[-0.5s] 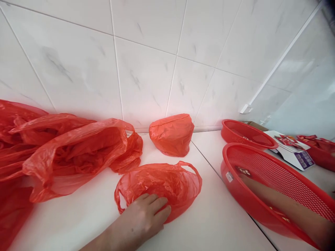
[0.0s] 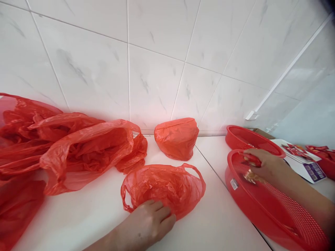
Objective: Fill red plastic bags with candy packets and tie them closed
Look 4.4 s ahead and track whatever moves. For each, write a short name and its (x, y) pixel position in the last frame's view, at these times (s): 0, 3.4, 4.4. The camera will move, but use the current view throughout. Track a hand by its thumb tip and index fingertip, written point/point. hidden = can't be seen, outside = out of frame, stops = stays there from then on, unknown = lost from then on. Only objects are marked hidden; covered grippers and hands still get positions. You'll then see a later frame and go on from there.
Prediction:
handful of red and gold candy packets: (251, 169) (178, 189) (178, 189)
left hand: (167, 221)/(168, 227) (168, 221)/(167, 228) (136, 183)/(128, 165)

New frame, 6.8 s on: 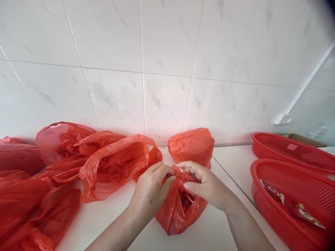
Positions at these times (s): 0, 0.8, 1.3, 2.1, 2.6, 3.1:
red plastic bag: (179, 206) (183, 202) (186, 206) outside (20, 191) (20, 191)
red plastic bag: (154, 157) (154, 157) (154, 157) (154, 157) (154, 157) (171, 196)
left hand: (170, 176)/(173, 180) (167, 193)/(168, 203) (182, 228)/(185, 183) outside (120, 186)/(128, 179) (159, 203)/(162, 182)
right hand: (185, 182)/(176, 169) (193, 167)/(187, 164) (199, 170)/(196, 172) (196, 172)/(195, 172) (156, 191)/(155, 173) (187, 211)/(189, 217)

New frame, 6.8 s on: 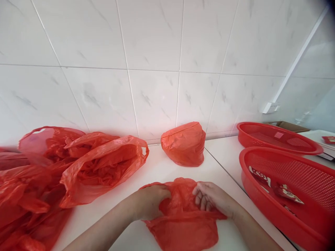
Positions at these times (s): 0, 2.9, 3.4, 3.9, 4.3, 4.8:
red plastic bag: (183, 216) (188, 209) (191, 208) (188, 208) (184, 211) (186, 209)
red and white candy packet: hidden hidden hidden (245, 154) (188, 190) (180, 189)
left hand: (164, 213)/(171, 205) (152, 199)/(153, 194) (152, 200)/(154, 197) stops
right hand: (198, 182)/(196, 195) (229, 154)/(229, 159) unknown

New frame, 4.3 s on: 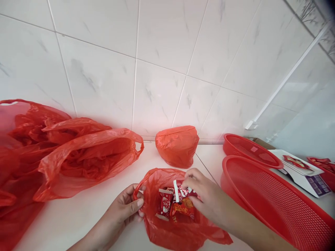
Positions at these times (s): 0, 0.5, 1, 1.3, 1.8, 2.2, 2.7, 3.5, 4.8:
red plastic bag: (178, 211) (179, 208) (179, 209) (178, 209) (172, 197) (174, 203) (176, 200) (171, 207) (174, 200)
red and white candy packet: (182, 190) (174, 188) (174, 188) (174, 188) hidden hidden hidden hidden hidden
left hand: (146, 198)/(145, 194) (145, 198)/(145, 195) (146, 198)/(145, 195) (144, 196)/(145, 191) (154, 148)/(153, 147) (141, 166)/(141, 154) (145, 147)/(138, 152) (162, 172)/(167, 177) (186, 226)/(182, 217)
right hand: (197, 195)/(185, 192) (245, 180)/(252, 187) unknown

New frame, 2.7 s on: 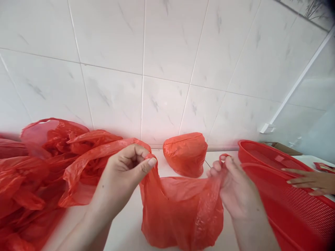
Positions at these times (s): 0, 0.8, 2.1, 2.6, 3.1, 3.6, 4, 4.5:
red plastic bag: (182, 209) (179, 215) (183, 211) (186, 206) (175, 208) (154, 216) outside outside
left hand: (151, 156)/(145, 161) (168, 180)/(173, 185) (194, 238)/(190, 228) (183, 236)/(188, 194) (178, 224)/(172, 213) (149, 220)/(142, 210) outside (116, 179)/(120, 173)
right hand: (233, 158)/(229, 162) (183, 167)/(174, 175) (182, 173)/(178, 168) (182, 173)/(180, 175) (164, 189)/(170, 197) (171, 183)/(171, 190) stops

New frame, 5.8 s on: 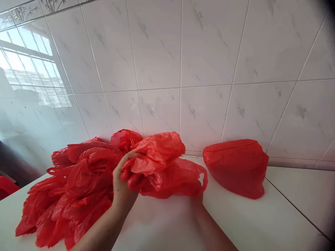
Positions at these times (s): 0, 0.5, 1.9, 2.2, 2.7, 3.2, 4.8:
large red plastic bag: (156, 172) (151, 167) stops
bunch of red plastic bags: (154, 157) (194, 184) (184, 168) (191, 183) (182, 169) (184, 173) (184, 173)
red plastic bag: hidden hidden (208, 186) (221, 197) (225, 200) (233, 229) outside
left hand: (145, 168)/(144, 161) (185, 189)/(191, 186) (184, 172)/(181, 162) (199, 200)/(203, 189) (176, 180)/(183, 181) (207, 215)/(211, 217) (202, 196)/(198, 204)

